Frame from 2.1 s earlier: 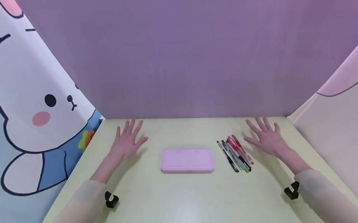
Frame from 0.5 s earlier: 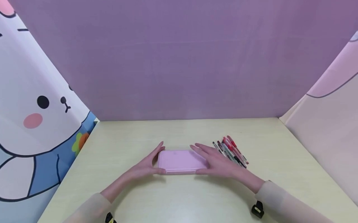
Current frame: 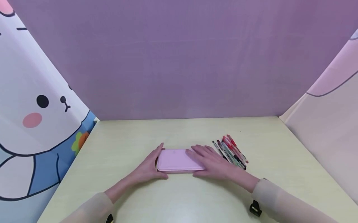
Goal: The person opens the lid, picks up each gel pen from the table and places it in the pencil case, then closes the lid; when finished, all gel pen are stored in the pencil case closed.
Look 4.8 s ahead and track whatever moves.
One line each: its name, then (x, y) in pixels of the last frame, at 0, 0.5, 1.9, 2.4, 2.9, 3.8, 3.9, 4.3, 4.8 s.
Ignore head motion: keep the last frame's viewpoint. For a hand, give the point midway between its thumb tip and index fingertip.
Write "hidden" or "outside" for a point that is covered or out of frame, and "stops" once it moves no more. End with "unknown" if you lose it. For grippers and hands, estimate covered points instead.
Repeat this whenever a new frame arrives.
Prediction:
pink pencil case: (183, 161) (183, 161) (183, 161) (183, 161) (183, 160) (183, 160) (183, 160) (183, 157) (183, 151)
right hand: (189, 163) (189, 164) (189, 164) (189, 163) (189, 163) (189, 157) (189, 155) (191, 141) (197, 129)

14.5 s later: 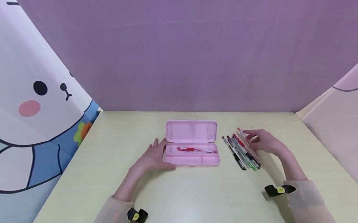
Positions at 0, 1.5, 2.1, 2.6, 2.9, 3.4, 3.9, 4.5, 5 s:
pink gel pen: (249, 144) (227, 128) (204, 130) (200, 137) (198, 140) (197, 144) stops
right hand: (245, 140) (224, 124) (200, 127) (194, 134) (192, 139) (193, 145) (194, 146) (203, 141) (229, 132)

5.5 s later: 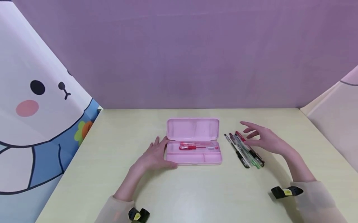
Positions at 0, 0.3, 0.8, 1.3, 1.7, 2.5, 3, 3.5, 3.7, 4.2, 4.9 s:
red gel pen: (249, 147) (249, 147) (249, 147) (250, 148) (251, 146) (238, 131) (215, 127) (204, 136) (203, 137) (200, 142) (198, 145)
right hand: (241, 133) (242, 137) (242, 140) (241, 142) (241, 140) (232, 124) (210, 121) (196, 130) (195, 133) (193, 141) (194, 144)

